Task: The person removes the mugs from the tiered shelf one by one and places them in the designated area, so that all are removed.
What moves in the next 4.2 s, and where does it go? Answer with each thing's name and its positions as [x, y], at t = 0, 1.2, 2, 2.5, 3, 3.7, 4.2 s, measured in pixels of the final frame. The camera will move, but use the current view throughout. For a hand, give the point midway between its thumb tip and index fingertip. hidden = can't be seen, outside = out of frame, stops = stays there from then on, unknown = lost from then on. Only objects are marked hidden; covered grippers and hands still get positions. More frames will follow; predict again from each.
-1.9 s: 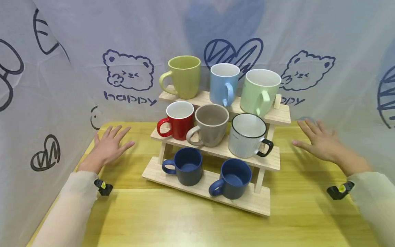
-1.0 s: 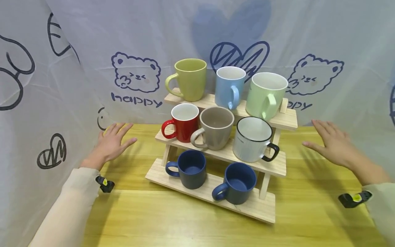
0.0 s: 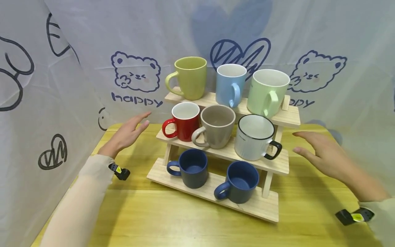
wooden three-tier shelf: [223, 153] [223, 152] [229, 153] [228, 152] [219, 148] [205, 144] [197, 141]
left hand: [152, 118] [174, 130] [178, 132] [179, 138] [172, 140] [158, 140] [153, 136]
right hand: [287, 140] [273, 157] [274, 156] [273, 151] [264, 146] [252, 142] [245, 140]

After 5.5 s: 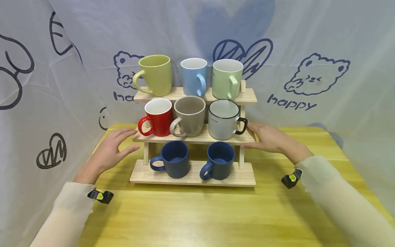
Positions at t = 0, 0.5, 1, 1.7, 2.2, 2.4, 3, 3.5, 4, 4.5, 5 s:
left hand: [141, 139] [146, 158] [154, 167] [155, 174] [155, 176] [153, 176] [145, 174] [145, 169] stops
right hand: [238, 135] [238, 133] [238, 133] [239, 133] [240, 133] [241, 134] [244, 132] [247, 122] [245, 111] [238, 93] [231, 89]

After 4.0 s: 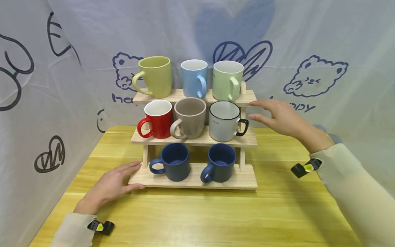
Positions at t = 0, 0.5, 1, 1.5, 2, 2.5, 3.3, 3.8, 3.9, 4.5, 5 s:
pale mint green mug: [228, 80] [228, 80] [228, 80] [227, 80] [229, 80] [231, 80] [237, 80] [249, 78] [251, 78] [270, 82] [282, 95]
right hand: [245, 112] [239, 94] [231, 91] [230, 88] [234, 89] [240, 88] [251, 81] [265, 78] [267, 78] [285, 85] [296, 100]

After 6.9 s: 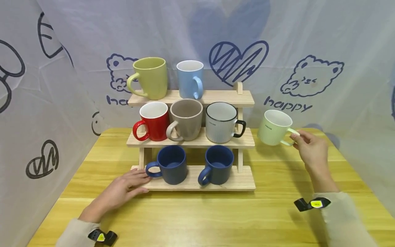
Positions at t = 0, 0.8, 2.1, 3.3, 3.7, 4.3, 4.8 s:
pale mint green mug: [275, 128] [264, 136] [257, 139] [250, 141] stops
right hand: [287, 132] [276, 137] [268, 142] [271, 137] [268, 127] [255, 105] [233, 95]

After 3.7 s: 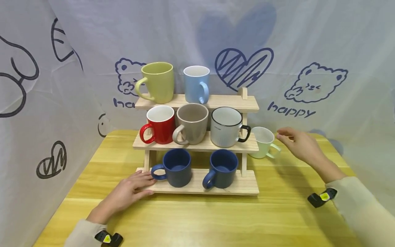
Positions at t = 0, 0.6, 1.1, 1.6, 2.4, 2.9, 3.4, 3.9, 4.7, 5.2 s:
light blue mug: [197, 84] [197, 84] [197, 84] [197, 84] [197, 84] [197, 84] [198, 84] [200, 86] [203, 86] [210, 85]
right hand: [272, 132] [259, 111] [238, 100] [217, 97] [203, 92] [201, 90] [206, 90] [211, 90] [214, 90] [222, 87]

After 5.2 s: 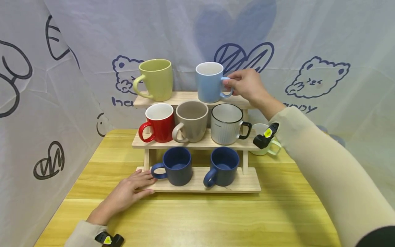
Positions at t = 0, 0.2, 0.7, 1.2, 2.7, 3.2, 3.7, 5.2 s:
light blue mug: [209, 82] [215, 80] [229, 74] [250, 71] [289, 88] [292, 97] [292, 108] [292, 126]
right hand: [221, 84] [227, 82] [241, 77] [261, 74] [298, 92] [298, 102] [299, 110] [298, 129]

